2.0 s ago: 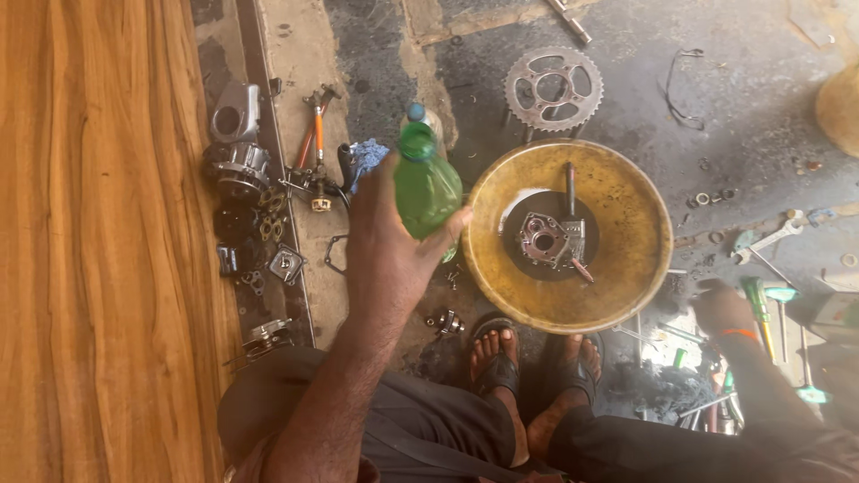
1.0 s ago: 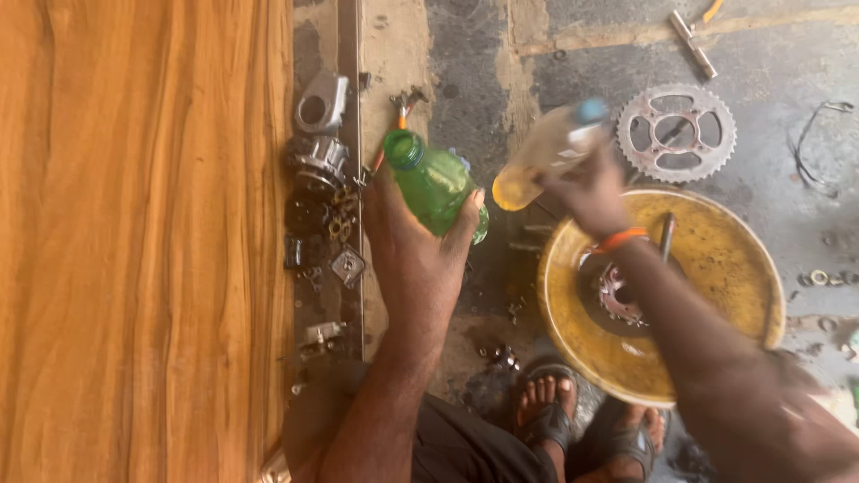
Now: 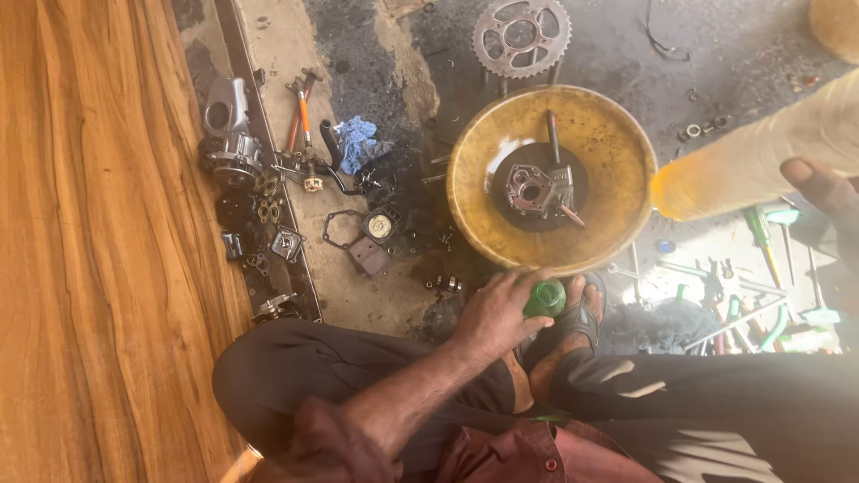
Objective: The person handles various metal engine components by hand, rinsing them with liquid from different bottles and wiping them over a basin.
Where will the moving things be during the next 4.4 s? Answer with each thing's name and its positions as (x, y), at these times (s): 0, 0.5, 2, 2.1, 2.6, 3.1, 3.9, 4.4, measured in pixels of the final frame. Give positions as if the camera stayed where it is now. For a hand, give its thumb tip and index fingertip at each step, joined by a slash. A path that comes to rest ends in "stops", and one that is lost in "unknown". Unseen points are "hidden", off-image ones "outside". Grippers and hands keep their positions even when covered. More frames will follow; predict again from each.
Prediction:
clear plastic bottle: (765, 158) (744, 180) (664, 274) (656, 290) (658, 299) (674, 294) (692, 286) (692, 285)
blue bottle cap: (636, 75) outside (497, 226) hidden hidden hidden hidden hidden
left hand: (554, 326)/(545, 269) (550, 347)/(544, 281) (526, 233)/(532, 224) (526, 282)/(532, 258) (561, 325)/(566, 291) (557, 324)/(566, 284) (558, 322)/(559, 287) (557, 321)/(565, 282)
right hand: (711, 191)/(721, 164) (709, 221)/(761, 160) (643, 304)/(667, 225) (646, 321)/(649, 243) (618, 338)/(606, 263) (628, 332)/(602, 260) (638, 326)/(608, 257) (641, 325)/(608, 257)

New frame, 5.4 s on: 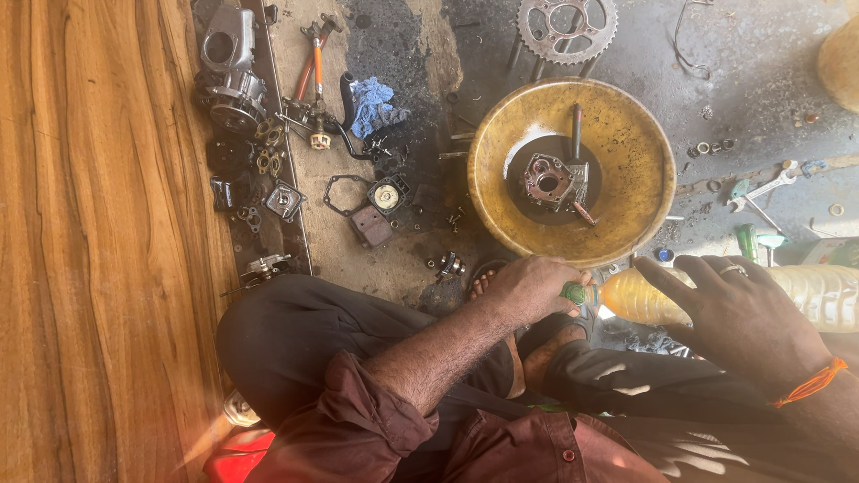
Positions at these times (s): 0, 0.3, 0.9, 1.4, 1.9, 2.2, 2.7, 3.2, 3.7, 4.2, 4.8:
clear plastic bottle: (727, 295) (723, 292) (721, 291) (709, 289) (704, 291) (698, 290) (688, 291) (683, 291) (708, 301) (716, 252) (745, 203)
left hand: (577, 319)/(585, 280) (575, 317)/(585, 280) (575, 317)/(581, 281) (577, 318)/(579, 281) (566, 311)/(584, 284) (566, 309)/(581, 283) (565, 306)/(577, 285) (565, 308)/(578, 285) (545, 293)/(561, 279) (574, 203)/(585, 186) (649, 180)/(647, 155)
right hand: (665, 329)/(645, 257) (664, 325)/(641, 252) (668, 324)/(643, 253) (672, 325)/(640, 249) (670, 325)/(636, 250) (672, 327)/(634, 249) (672, 331)/(625, 246) (672, 319)/(604, 245) (683, 325)/(622, 256) (649, 294)/(677, 210) (645, 258)/(710, 184)

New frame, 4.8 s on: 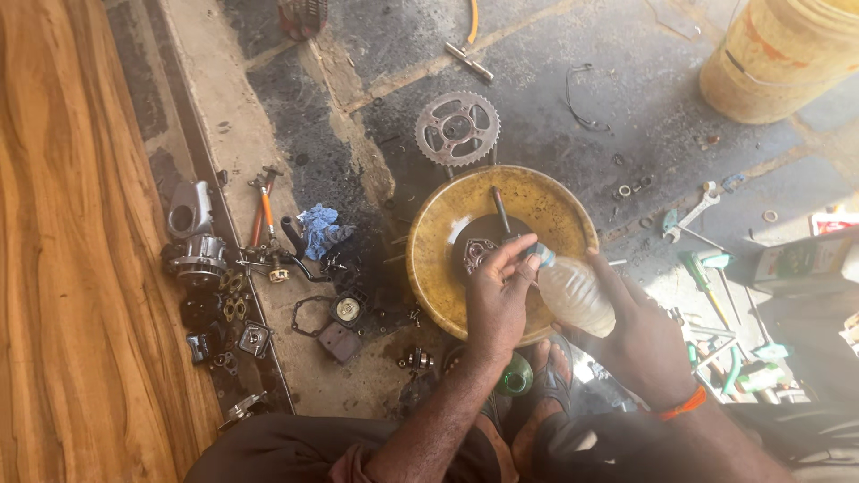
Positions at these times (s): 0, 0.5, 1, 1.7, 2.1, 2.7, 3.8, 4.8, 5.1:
clear plastic bottle: (577, 298) (580, 316) (607, 310) (335, 177) (381, 143) stops
blue bottle cap: (533, 252) (522, 282) (435, 249) (365, 222) (422, 174) stops
grey oil bottle: (808, 262) (808, 262) (808, 262) (822, 255) (799, 221) (628, 256) (492, 307) (450, 331) (447, 332)
red screw cap: hidden outside outside outside outside (727, 233) (535, 319) (554, 345) (549, 349)
left hand: (536, 260)/(533, 235) (539, 284)/(533, 276) (494, 240)/(502, 230) (343, 213)/(347, 218) (474, 227)/(454, 206) (630, 295)/(604, 219) (494, 346)/(475, 275) (442, 359)/(453, 297) (431, 337)/(453, 303)
right hand: (559, 328)/(592, 250) (568, 352)/(580, 266) (693, 261)/(643, 252) (848, 235)/outside (787, 186)/(818, 191) (690, 252)/(703, 211) (571, 339)/(552, 249) (559, 356)/(547, 309) (557, 361)/(546, 314)

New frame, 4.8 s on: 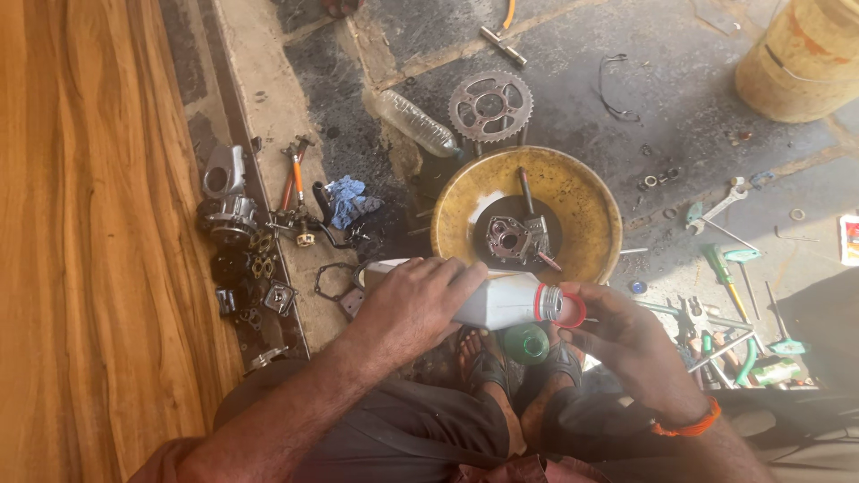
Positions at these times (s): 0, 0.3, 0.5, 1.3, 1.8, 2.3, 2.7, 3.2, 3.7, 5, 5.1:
grey oil bottle: (470, 297) (466, 298) (464, 300) (460, 303) (460, 304) (442, 292) (428, 294) (423, 296) stops
red screw cap: (569, 310) (566, 313) (564, 315) (559, 320) (560, 316) (560, 325) (551, 325) (547, 324) (548, 324) hidden hidden
left hand: (460, 325)/(475, 266) (451, 304)/(474, 271) (451, 306)/(474, 273) (444, 307)/(472, 270) (448, 321)/(462, 274) (448, 321)/(437, 267) (444, 320)/(430, 262) stops
right hand: (573, 332)/(565, 287) (570, 338)/(564, 293) (569, 338)/(560, 295) (564, 342)/(555, 298) (567, 338)/(561, 298) (559, 341)/(564, 307) (550, 344)/(553, 306) (550, 342)/(548, 307) (550, 340)/(549, 309) (548, 351)/(514, 314) (546, 350)/(513, 315)

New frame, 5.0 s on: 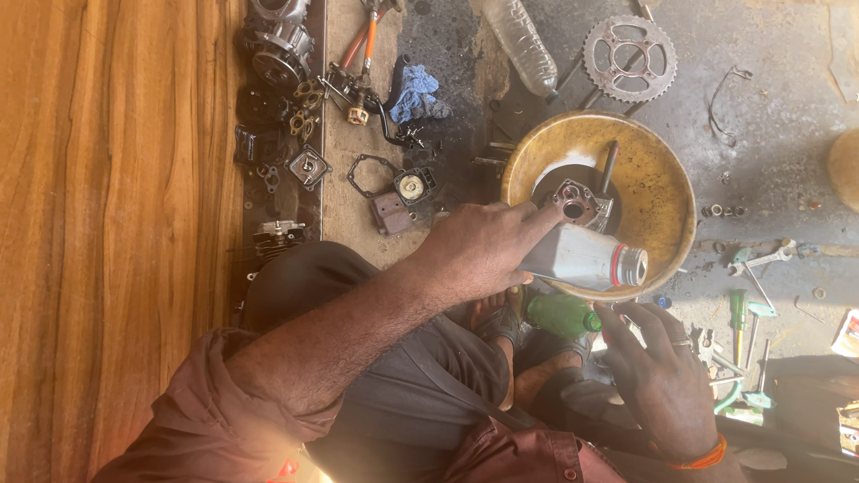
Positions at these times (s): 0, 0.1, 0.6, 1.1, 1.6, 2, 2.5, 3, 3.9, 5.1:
grey oil bottle: (566, 254) (565, 252) (567, 253) (568, 262) (576, 273) (586, 275) (586, 271) (583, 270) (582, 268) (591, 278)
red screw cap: hidden hidden (606, 331) (677, 290) (650, 289) (663, 293) (660, 288) (660, 290) (654, 289) (663, 302)
left hand: (531, 282)/(552, 213) (530, 281)/(557, 208) (531, 281)/(551, 218) (535, 290)/(559, 228) (550, 304)/(568, 242) (554, 304)/(576, 238) (554, 302)/(576, 237) (559, 305)/(574, 238) (550, 301)/(570, 229) (552, 301)/(581, 237)
right hand: (613, 352)/(602, 303) (611, 349)/(598, 303) (608, 344)/(607, 301) (670, 314)/(688, 272) (647, 310)/(652, 276) (658, 326)/(656, 281) (660, 321)/(656, 272) (706, 330)/(649, 281) (701, 333)/(663, 291) (661, 321)/(689, 276)

